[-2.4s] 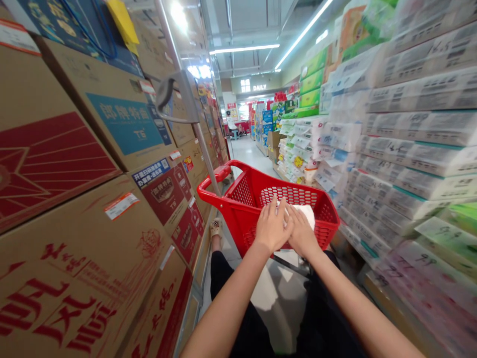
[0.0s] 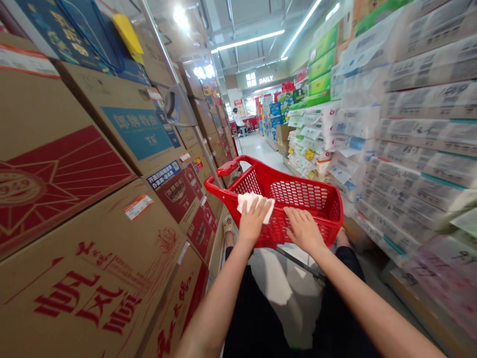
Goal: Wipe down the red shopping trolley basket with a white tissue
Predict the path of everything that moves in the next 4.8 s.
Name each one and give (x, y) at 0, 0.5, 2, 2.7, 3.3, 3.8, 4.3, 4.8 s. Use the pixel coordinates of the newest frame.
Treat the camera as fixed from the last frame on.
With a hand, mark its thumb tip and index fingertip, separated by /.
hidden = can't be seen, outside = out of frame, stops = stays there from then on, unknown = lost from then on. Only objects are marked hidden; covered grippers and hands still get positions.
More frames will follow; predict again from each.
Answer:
red shopping trolley: (278, 205) (280, 208) (279, 203) (276, 202) (277, 202) (282, 200) (281, 203) (285, 199)
white tissue: (256, 206) (238, 201) (271, 210) (260, 206) (266, 208) (291, 218) (264, 203) (276, 211)
left hand: (261, 214)/(269, 201) (245, 208)/(255, 197) (277, 221)/(285, 204) (271, 217)/(276, 200) (275, 220)/(280, 204) (299, 234)/(306, 215) (270, 216)/(277, 201) (283, 227)/(292, 210)
right hand: (288, 226)/(285, 208) (289, 230)/(286, 210) (307, 234)/(303, 209) (313, 234)/(312, 209) (308, 240)/(305, 217) (311, 240)/(309, 226) (309, 238)/(304, 226) (295, 244)/(295, 217)

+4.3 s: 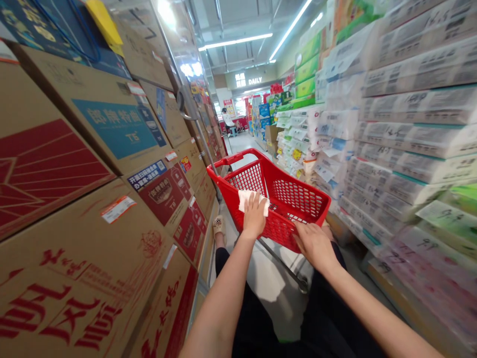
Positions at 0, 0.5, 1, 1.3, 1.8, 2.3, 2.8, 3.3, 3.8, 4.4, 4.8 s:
red shopping trolley: (271, 201) (274, 197) (278, 196) (277, 197) (277, 196) (279, 196) (281, 197) (282, 197) (278, 195) (273, 194) (269, 195)
white tissue: (253, 202) (266, 209) (269, 215) (262, 213) (260, 213) (263, 210) (268, 217) (272, 222) (265, 221) (265, 223) (252, 221)
left hand: (259, 214)/(266, 200) (272, 225)/(281, 208) (277, 233)/(284, 214) (268, 231)/(276, 210) (267, 226)/(269, 208) (269, 222)/(274, 207) (275, 230)/(280, 214) (279, 239)/(285, 221) (280, 241)/(284, 219) (282, 241)/(284, 218) (271, 230)/(268, 210)
right hand: (297, 234)/(292, 223) (283, 241)/(283, 215) (287, 245)/(285, 216) (296, 240)/(294, 212) (287, 248)/(287, 215) (292, 248)/(289, 218) (295, 252)/(292, 220) (296, 251)/(295, 220) (291, 251)/(289, 221) (292, 249)/(290, 218) (283, 254)/(282, 221)

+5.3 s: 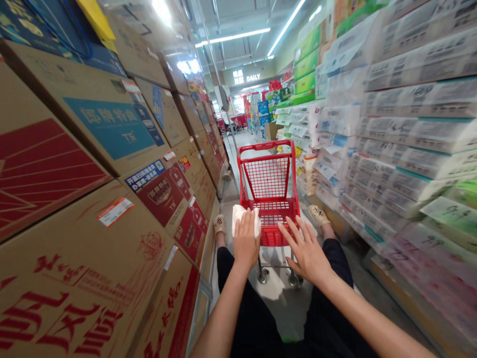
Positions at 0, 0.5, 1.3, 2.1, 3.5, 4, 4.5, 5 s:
white tissue: (246, 221) (247, 222) (263, 226) (269, 228) (262, 231) (275, 231) (287, 227) (285, 217)
left hand: (262, 230)/(259, 211) (262, 231)/(261, 212) (279, 238)/(277, 214) (285, 240)/(284, 216) (293, 250)/(281, 217) (268, 249)/(259, 212) (275, 246)/(266, 210) (276, 247)/(273, 215)
right hand: (283, 259)/(280, 225) (286, 258)/(281, 226) (292, 240)/(284, 214) (291, 244)/(284, 216) (279, 236)/(272, 213) (283, 239)/(266, 228) (279, 244)/(272, 223) (289, 220)/(281, 205)

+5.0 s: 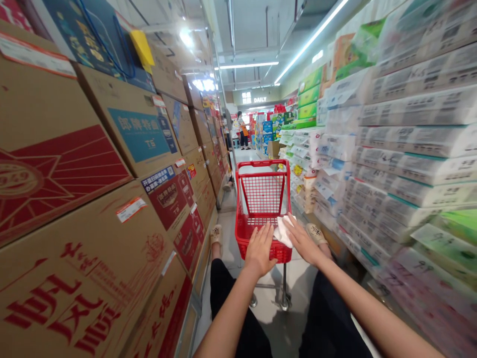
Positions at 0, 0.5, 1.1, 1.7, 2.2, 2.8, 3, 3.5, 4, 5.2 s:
red shopping trolley: (263, 213) (261, 213) (260, 214) (259, 217) (261, 214) (270, 213) stops
white tissue: (285, 231) (284, 236) (282, 233) (276, 241) (273, 237) (279, 226) (272, 233) (280, 222) stops
left hand: (275, 259)/(274, 227) (275, 258)/(269, 227) (274, 259)/(273, 230) (261, 267)/(264, 239) (261, 247)/(257, 225) (253, 243)/(248, 223) (271, 253)/(257, 222) (269, 253)/(253, 221) (266, 254)/(254, 222) (265, 256)/(255, 222)
right hand: (289, 233)/(282, 218) (278, 247)/(275, 229) (282, 238)/(273, 228) (273, 246)/(266, 240) (269, 243)/(267, 246) (280, 231)/(272, 222) (270, 242)/(261, 232) (278, 232)/(273, 219) (286, 231)/(275, 220) (286, 231)/(272, 223)

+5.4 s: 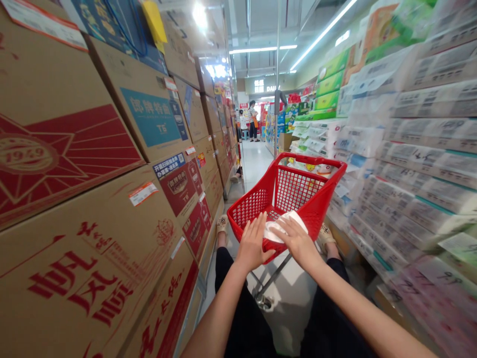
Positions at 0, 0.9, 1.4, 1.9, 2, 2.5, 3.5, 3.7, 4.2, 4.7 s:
red shopping trolley: (282, 207) (288, 208) (286, 208) (288, 207) (288, 208) (285, 210) (286, 214) (290, 216) (286, 217) (286, 217)
white tissue: (285, 226) (284, 223) (289, 217) (314, 206) (305, 211) (306, 210) (329, 206) (332, 209) (335, 209) (341, 205)
left hand: (272, 250)/(266, 216) (268, 241)/(264, 210) (267, 239)/(269, 212) (272, 242)/(270, 213) (272, 241)/(268, 212) (277, 237)/(277, 207) (292, 234)/(297, 210) (292, 239)/(297, 215) (312, 236)/(308, 210) (309, 237)/(306, 210)
right hand: (284, 237)/(271, 228) (283, 237)/(270, 224) (291, 225)/(279, 214) (310, 213)/(300, 205) (303, 219)/(292, 210) (309, 220)/(297, 209) (331, 216)/(319, 203) (338, 221)/(325, 207) (340, 223)/(327, 207) (343, 220)/(332, 203)

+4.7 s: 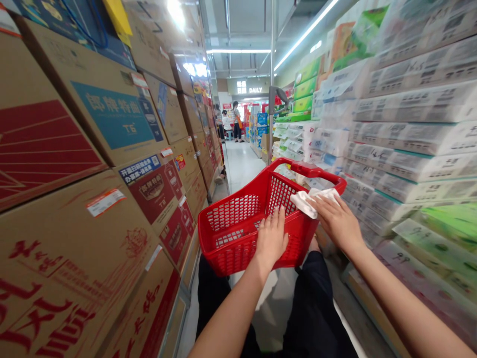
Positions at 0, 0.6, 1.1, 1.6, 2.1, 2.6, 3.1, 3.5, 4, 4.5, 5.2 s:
white tissue: (313, 202) (319, 200) (324, 197) (333, 189) (328, 196) (331, 190) (331, 187) (324, 194) (331, 188) (336, 184) (326, 192)
left hand: (286, 234)/(283, 209) (286, 233)/(285, 207) (302, 226)/(298, 207) (313, 222)/(308, 200) stops
right hand: (315, 216)/(304, 200) (323, 212)/(312, 197) (326, 209)/(316, 195) (337, 204)/(325, 188) (338, 206)/(324, 191) (342, 204)/(327, 188) (341, 201)/(327, 184) (336, 208)/(321, 190) (341, 202)/(326, 185) (344, 199)/(330, 181) (339, 204)/(323, 189)

